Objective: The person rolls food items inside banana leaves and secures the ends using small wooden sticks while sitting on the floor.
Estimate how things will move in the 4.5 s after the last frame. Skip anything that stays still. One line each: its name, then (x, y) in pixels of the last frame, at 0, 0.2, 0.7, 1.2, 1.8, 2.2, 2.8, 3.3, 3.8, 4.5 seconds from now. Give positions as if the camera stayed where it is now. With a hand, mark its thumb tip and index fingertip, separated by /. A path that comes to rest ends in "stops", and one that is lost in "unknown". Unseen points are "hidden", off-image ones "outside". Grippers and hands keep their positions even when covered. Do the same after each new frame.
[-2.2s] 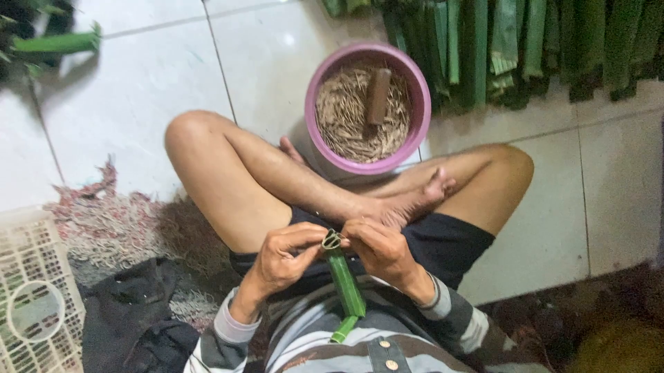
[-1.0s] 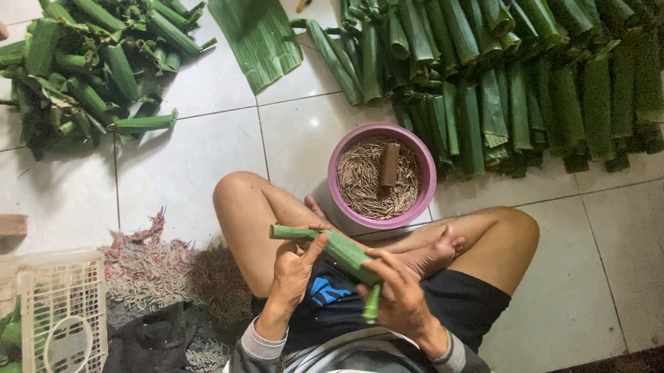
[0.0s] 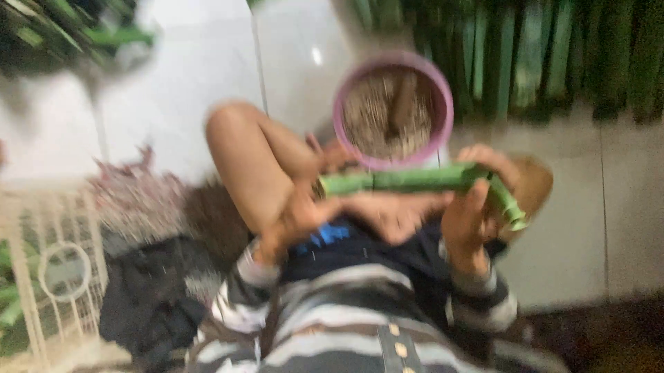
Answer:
banana leaf roll: (420, 179) (482, 169) (393, 184) (374, 205) (295, 221) hidden hidden hidden hidden hidden
banana leaf roll: hidden hidden hidden hidden hidden hidden hidden (528, 17) (374, 140) (380, 155)
left hand: (320, 200)/(322, 177) (315, 167)/(319, 139) (352, 186)/(377, 184) (367, 238)/(377, 224) (332, 208)/(347, 206) (224, 171)/(233, 162) (282, 152)/(230, 135) (297, 117)/(268, 93) (404, 133)/(398, 83) (409, 109)/(407, 61)
right hand: (474, 184)/(482, 156) (443, 210)/(431, 152) (434, 175)/(432, 156) (400, 192)/(395, 171) (355, 163)/(347, 139) (423, 132)/(421, 123) (498, 40)/(530, 28) (530, 54)/(536, 44) (419, 137)/(403, 111) (369, 210)/(369, 180)

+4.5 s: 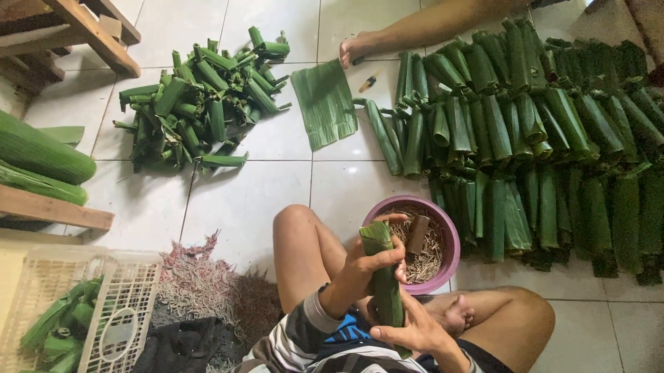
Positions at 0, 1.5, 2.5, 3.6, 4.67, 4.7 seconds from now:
banana leaf roll: (385, 280) (402, 302) (386, 265) (386, 292) (410, 336) (410, 336)
left hand: (403, 252)/(406, 218) (397, 322)/(389, 306) (372, 245)/(382, 205) (405, 266)/(414, 260) (414, 310)/(420, 293) (414, 311)/(421, 294)
right hand: (373, 327)/(376, 299) (387, 316)/(388, 286) (377, 303)/(385, 278) (386, 325)/(402, 289) (413, 317)/(421, 293) (414, 317)/(422, 294)

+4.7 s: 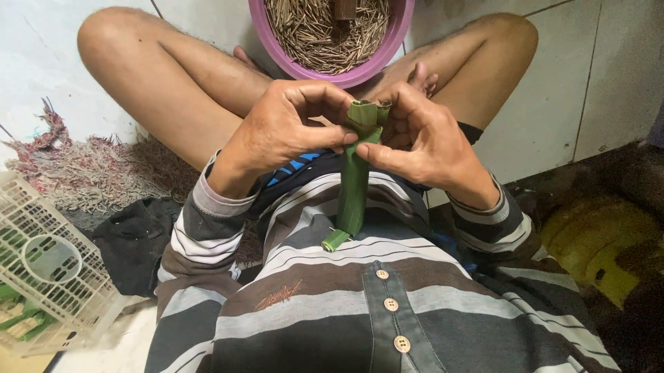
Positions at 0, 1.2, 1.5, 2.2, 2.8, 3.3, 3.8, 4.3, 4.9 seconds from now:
banana leaf roll: (356, 176) (350, 190) (342, 182) (347, 179) (346, 178) (346, 177) (345, 190) (331, 183) (331, 183)
left hand: (354, 140)/(360, 110) (348, 144)/(356, 144) (320, 168)/(324, 159) (343, 146)/(347, 135) (341, 143)/(345, 135) (346, 147)/(345, 132) (352, 165)/(357, 133) (341, 145)/(327, 136) (344, 145)/(329, 136)
right hand: (356, 150)/(362, 110) (365, 138)/(352, 133) (368, 127)/(354, 119) (369, 132)/(357, 123) (362, 138)/(359, 118) (362, 139)/(358, 123) (360, 53)/(357, 32) (358, 35)/(362, 13) (363, 24)/(367, 22)

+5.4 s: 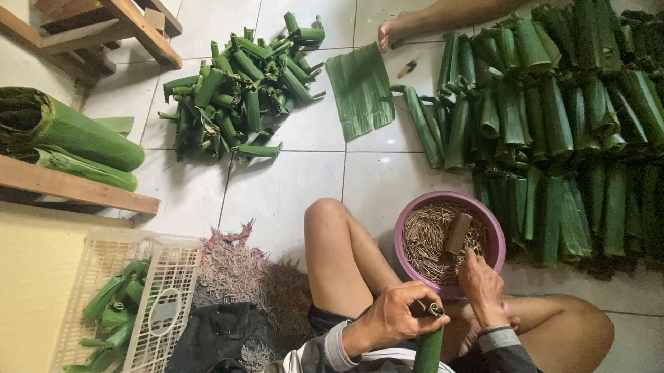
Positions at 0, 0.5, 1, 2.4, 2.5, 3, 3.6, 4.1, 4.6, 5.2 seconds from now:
banana leaf roll: (427, 344) (425, 331) (423, 332) (425, 339) (426, 341) (425, 338) (428, 345) (419, 302) (463, 255) (457, 253)
small wooden stick: (467, 252) (447, 276) (432, 306) (434, 313) (435, 314) (436, 310) hidden hidden hidden hidden
left hand: (448, 319)/(439, 309) (432, 310)/(429, 297) (428, 309)/(426, 297) (429, 316)/(431, 308) (430, 317)/(431, 309) (422, 309)/(428, 304) (427, 312)/(432, 308) (392, 267)/(386, 259) (420, 261)/(413, 227) (405, 250)/(404, 224)
right hand: (465, 264)/(467, 254) (450, 288)/(447, 271) (437, 312)/(439, 307) (438, 316)/(440, 312) (439, 315)/(440, 312) (445, 314)/(444, 308) (443, 319)/(440, 312) (452, 344)/(438, 294) (484, 278)/(516, 245) (491, 274)/(507, 243)

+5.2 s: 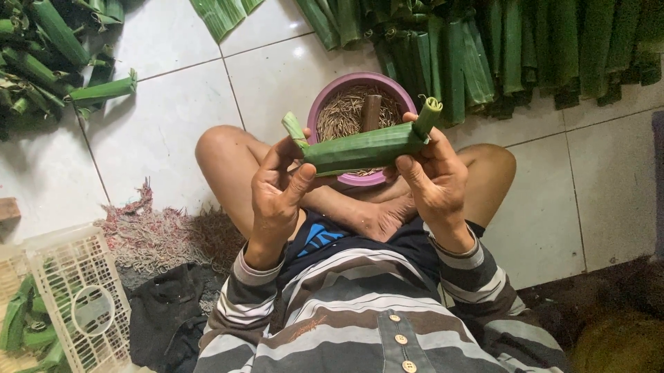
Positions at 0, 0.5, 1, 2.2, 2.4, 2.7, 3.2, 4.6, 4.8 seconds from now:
banana leaf roll: (363, 149) (379, 175) (365, 189) hidden hidden hidden hidden hidden hidden
banana leaf roll: hidden hidden hidden hidden hidden hidden hidden (350, 163) (320, 179)
left hand: (307, 166)/(300, 135) (302, 165)/(296, 125) (357, 215)/(373, 181) (226, 150)/(202, 134) (244, 177)/(209, 164) (251, 180)/(213, 169) (250, 181)/(211, 168) (378, 183)/(374, 166) (346, 169)/(337, 160)
right hand: (401, 160)/(412, 119) (422, 179)/(433, 139) (379, 175)/(378, 151) (389, 139)/(387, 129) (424, 107)/(423, 94) (447, 51)/(448, 41) outside (384, 174)/(364, 153) (350, 203)/(337, 151)

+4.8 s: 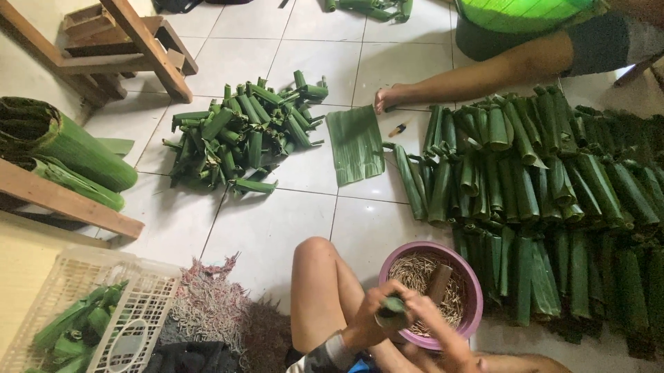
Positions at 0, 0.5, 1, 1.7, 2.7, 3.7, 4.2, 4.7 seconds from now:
banana leaf roll: (392, 313) (387, 310) (388, 310) (387, 308) (416, 335) (391, 304) (392, 313) (399, 317)
left hand: (417, 314)/(411, 304) (405, 289)/(399, 271) (409, 290)/(404, 275) (409, 296)/(402, 276) (412, 356)/(423, 321) (406, 284)/(408, 276) (414, 287)/(410, 265) (407, 328)/(418, 310)
right hand: (413, 346)/(413, 297) (380, 362)/(390, 312) (380, 354)/(404, 306) (390, 342)/(406, 306) (434, 324)/(426, 340) (393, 353)/(401, 313) (383, 359)/(405, 309) (428, 340)/(429, 313)

